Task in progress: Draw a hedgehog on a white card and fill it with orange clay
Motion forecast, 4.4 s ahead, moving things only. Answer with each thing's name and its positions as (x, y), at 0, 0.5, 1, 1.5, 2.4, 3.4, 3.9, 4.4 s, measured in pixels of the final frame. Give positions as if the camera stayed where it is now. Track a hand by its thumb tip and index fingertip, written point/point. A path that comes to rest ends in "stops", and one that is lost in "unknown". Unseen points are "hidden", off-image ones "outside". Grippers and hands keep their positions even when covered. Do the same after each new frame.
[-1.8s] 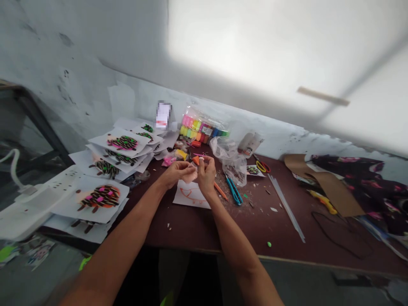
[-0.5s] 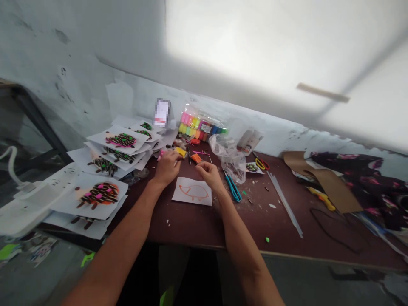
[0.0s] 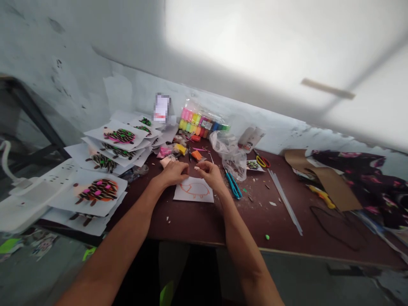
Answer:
white card with hedgehog outline: (194, 190) (197, 189) (197, 187) (194, 183) (195, 178) stops
small pinch of peach clay: (197, 168) (198, 167) (199, 165) (203, 166) (197, 178) (192, 183) stops
right hand: (194, 168)/(195, 168) (197, 167)/(197, 168) (200, 166)/(200, 166) (202, 166)/(201, 169) (196, 178)/(195, 180) (192, 183)/(191, 186) (192, 186)/(190, 189) (196, 180)/(193, 183)

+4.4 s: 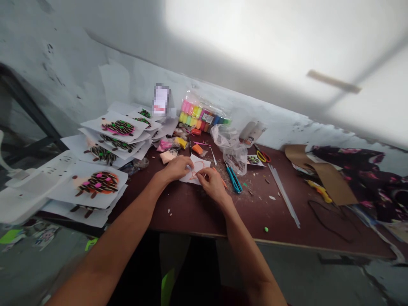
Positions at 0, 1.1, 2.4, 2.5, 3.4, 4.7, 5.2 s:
right hand: (198, 174)/(195, 176) (195, 183)/(189, 183) (200, 181)/(189, 178) (202, 180)/(192, 177) (201, 181)/(190, 179) (195, 189)/(185, 186) (196, 187)/(189, 181)

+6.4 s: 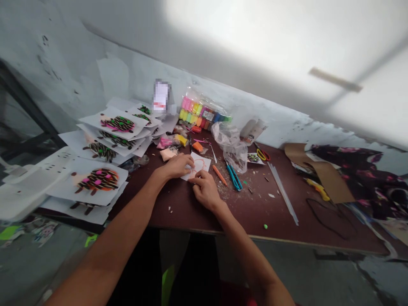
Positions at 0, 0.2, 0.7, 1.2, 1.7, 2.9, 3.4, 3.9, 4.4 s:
right hand: (196, 184)/(186, 183) (203, 179)/(192, 175) (196, 185)/(187, 178) (198, 183)/(191, 177) (200, 182)/(190, 178) (196, 185)/(188, 181) (199, 183)/(190, 178) (195, 185)/(189, 181) (206, 180)/(196, 175)

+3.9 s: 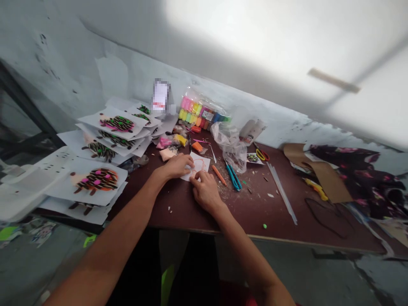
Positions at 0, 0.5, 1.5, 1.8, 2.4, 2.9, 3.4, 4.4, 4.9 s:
right hand: (195, 185)/(189, 181) (206, 180)/(196, 175) (198, 179)/(193, 173) (199, 179)/(194, 174) (202, 182)/(193, 176) (204, 182)/(195, 177) (200, 185)/(192, 181) (204, 179)/(195, 173) (198, 180)/(192, 173)

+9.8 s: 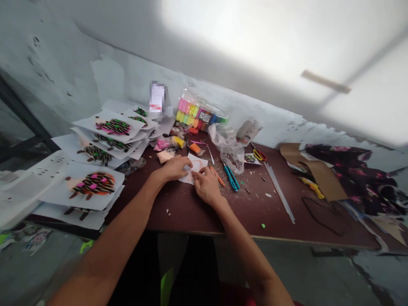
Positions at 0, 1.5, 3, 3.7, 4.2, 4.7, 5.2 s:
right hand: (196, 179)/(190, 172) (198, 183)/(192, 179) (196, 185)/(187, 177) (195, 188)/(188, 183) (193, 188)/(187, 182) (195, 187)/(187, 179) (197, 186)/(188, 181)

